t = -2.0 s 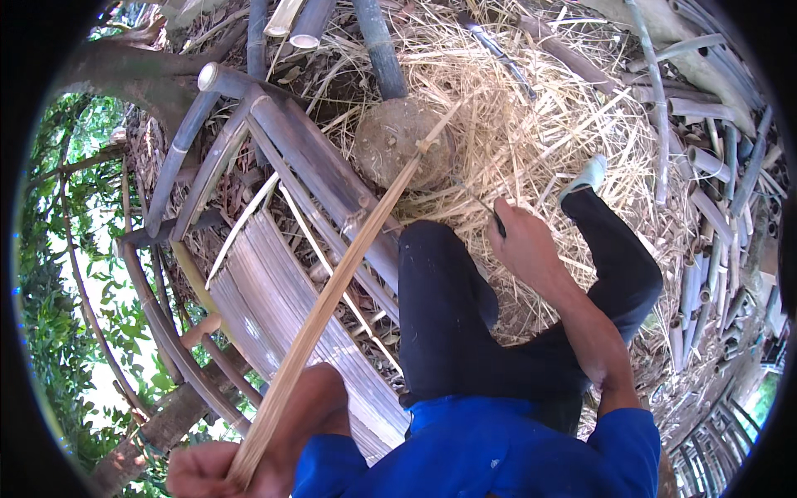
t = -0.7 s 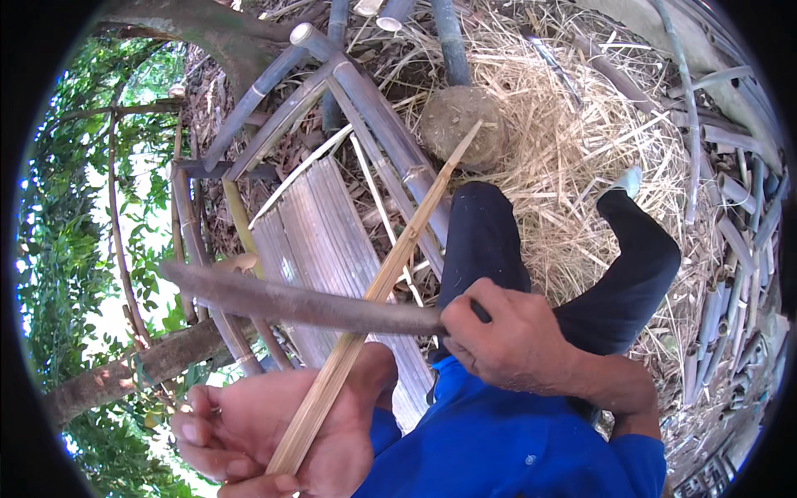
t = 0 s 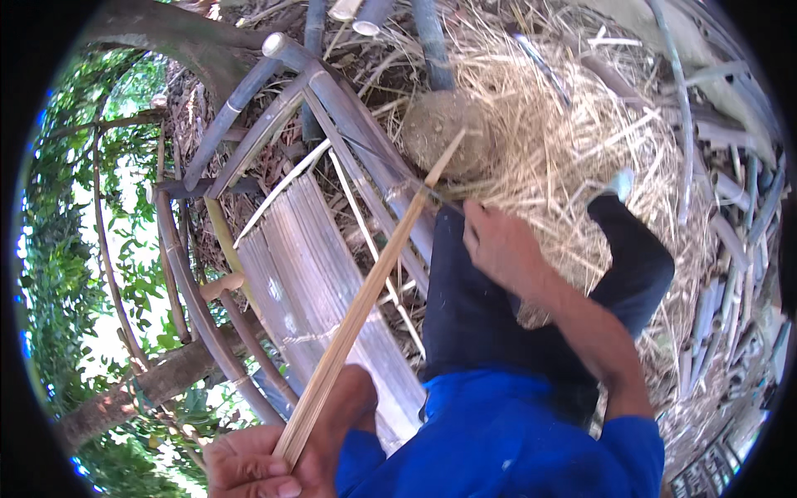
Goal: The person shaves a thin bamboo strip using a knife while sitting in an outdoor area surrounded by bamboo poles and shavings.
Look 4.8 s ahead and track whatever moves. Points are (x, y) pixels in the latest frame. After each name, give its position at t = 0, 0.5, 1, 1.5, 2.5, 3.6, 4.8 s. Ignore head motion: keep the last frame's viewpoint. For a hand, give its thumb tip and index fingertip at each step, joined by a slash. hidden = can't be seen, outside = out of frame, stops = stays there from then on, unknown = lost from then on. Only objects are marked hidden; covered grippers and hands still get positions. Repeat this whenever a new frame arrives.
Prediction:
thin bamboo strip: (362, 305) (364, 239) (379, 223) (374, 214) (386, 199) (235, 197) outside
long knife with black handle: (417, 187) (419, 191) (421, 150) (382, 211) (473, 141) (467, 154) (650, 47)
left hand: outside (231, 482)/(249, 414) (196, 441)/(204, 409) (180, 415)/(181, 390) (183, 415)/(154, 361) (109, 287)/(116, 224) (309, 133)/(307, 85)
right hand: (462, 232)/(464, 218) (456, 220)/(460, 205) (470, 183)/(474, 174) (458, 197)/(461, 189) (483, 166)/(486, 160) (489, 191)/(494, 190) (644, 131)/(642, 166)

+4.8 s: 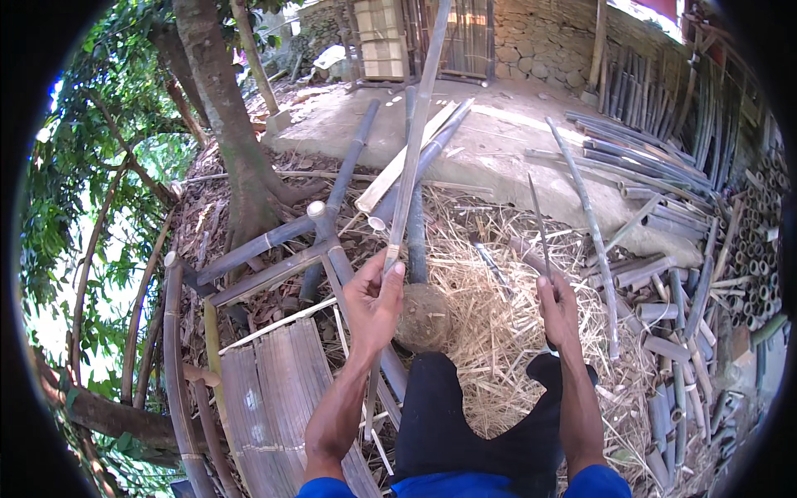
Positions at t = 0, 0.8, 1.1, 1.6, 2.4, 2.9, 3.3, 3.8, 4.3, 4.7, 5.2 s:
thin bamboo strip: (403, 199) (489, 289) (493, 269) (494, 279) (511, 314) (494, 286) (499, 293) (497, 314) (501, 305) (507, 332) (481, 321)
long knife with black handle: (542, 234) (550, 203) (505, 270) (476, 314) (581, 212) (453, 363) (490, 303) (572, 211) (477, 341) (602, 215) (568, 258)
left hand: (398, 265)/(398, 247) (455, 366)/(466, 355) (451, 356)/(459, 346) (442, 379)/(446, 377) (404, 444)/(406, 446) (443, 391)/(445, 377) (427, 418)/(430, 407) (399, 436)/(406, 432) (441, 397)/(448, 386) (401, 448)/(409, 443) (369, 409)/(364, 393)
right hand: (539, 279)/(544, 300) (513, 238)/(515, 235) (511, 302)/(524, 301) (500, 327)/(524, 330) (590, 232)/(604, 258) (479, 362)/(498, 352) (509, 322)/(529, 327) (579, 240)/(590, 266) (487, 360)/(514, 351) (606, 239)/(611, 264) (541, 262)/(542, 272)

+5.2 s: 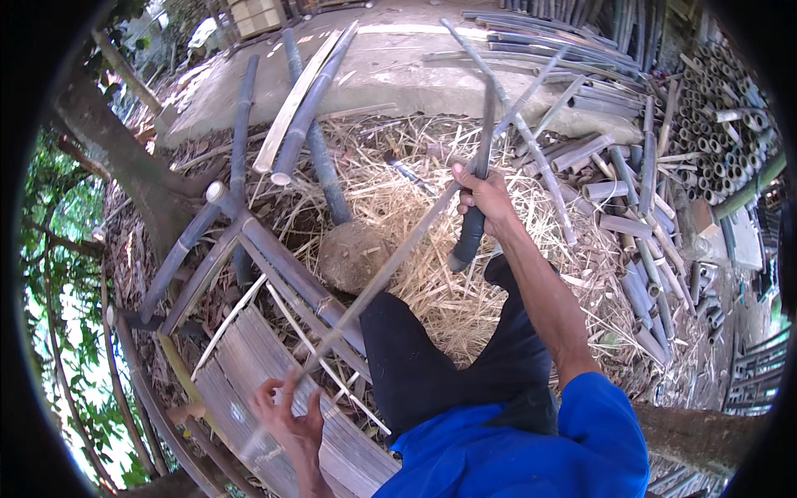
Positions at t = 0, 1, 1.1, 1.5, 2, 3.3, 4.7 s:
thin bamboo strip: (401, 253) (230, 316) (234, 321) (260, 324) (247, 413) outside (284, 405)
long knife with black handle: (483, 156) (452, 293) (450, 305) (458, 307) (365, 309) (346, 492) (302, 331)
left hand: (321, 391)/(307, 379) (98, 429)/(117, 410) unknown
right hand: (451, 168)/(457, 179) (436, 333)/(438, 327) (438, 345)/(438, 334) (461, 345)/(456, 318) (405, 330)/(394, 316) (412, 465)/(409, 458) (361, 347)/(361, 337)

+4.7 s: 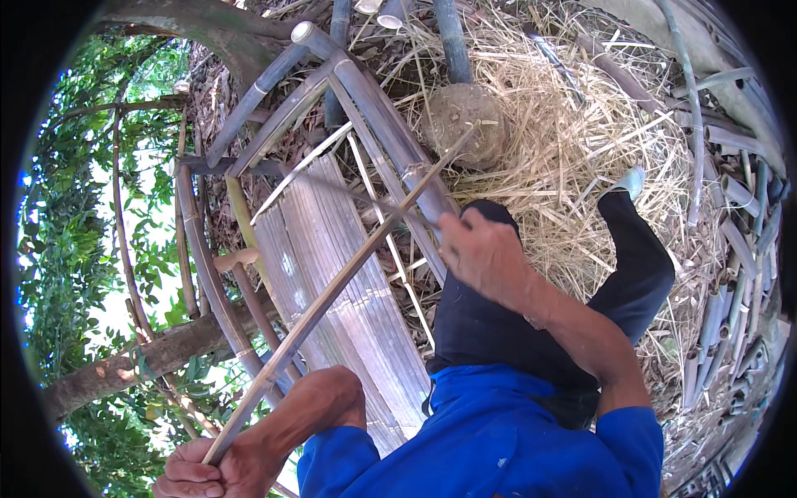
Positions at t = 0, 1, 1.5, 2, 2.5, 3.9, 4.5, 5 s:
thin bamboo strip: (324, 303) (370, 436) (368, 420) (340, 357) (328, 343) (410, 391) (423, 347) (428, 287)
long knife with black handle: (380, 204) (316, 474) (382, 320) (407, 221) (497, 172) (512, 250) (417, 266) (512, 193)
left hand: outside outside outside outside outside outside/(337, 475) outside/(345, 482) outside/(326, 489)
right hand: (446, 243)/(452, 231) (441, 453)/(443, 450) (460, 356)/(471, 352) (460, 254)/(462, 242) (516, 197)/(519, 185) (526, 283)/(539, 279) (482, 309)/(493, 302) (525, 223)/(529, 216)

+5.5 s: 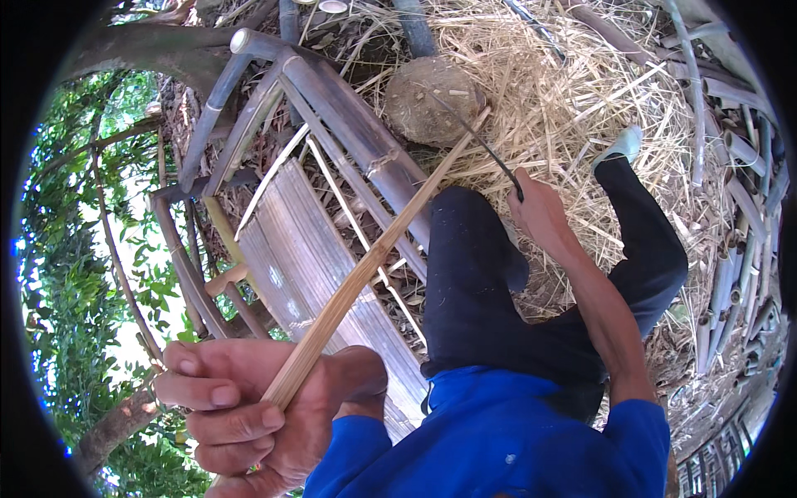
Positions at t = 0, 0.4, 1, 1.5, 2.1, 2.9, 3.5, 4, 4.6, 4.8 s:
thin bamboo strip: (345, 296) (396, 388) (395, 393) (396, 357) (405, 282) (414, 230) (319, 269) (346, 224) (366, 202) (367, 200)
long knife with black handle: (486, 147) (346, 290) (394, 263) (461, 208) (456, 202) (498, 143) (439, 148) (375, 186) (436, 126) (444, 147)
left hand: (221, 497)/(268, 453) outside/(359, 476) outside/(350, 469) outside/(341, 465) outside/(334, 477) (207, 492)/(254, 470) unknown
right hand: (513, 193)/(519, 187) (486, 333)/(503, 323) (472, 311)/(482, 305) (494, 256)/(500, 245) (489, 233)/(496, 222) (507, 162)/(512, 156) (480, 181)/(499, 171) (454, 221)/(467, 184) (476, 155)/(492, 145) (458, 177)/(468, 157)

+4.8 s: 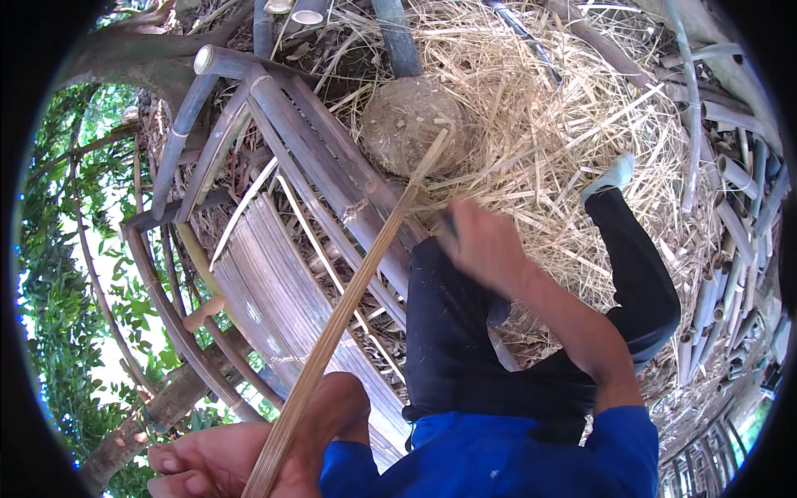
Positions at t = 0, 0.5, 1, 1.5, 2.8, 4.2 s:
thin bamboo strip: (339, 320) (353, 275) (377, 246) (381, 227) (397, 225) (312, 254)
long knife with black handle: (423, 205) (426, 159) (459, 152) (448, 131) (455, 150) (413, 158)
left hand: outside outside (269, 490)/(286, 462) (286, 440)/(310, 406) (273, 426)/(304, 380) (165, 443)/(192, 420)
right hand: (438, 239)/(450, 217) (459, 190)/(468, 173) (462, 171)/(474, 164) (470, 164)/(483, 157) (465, 172)/(479, 165) (441, 191)/(447, 179)

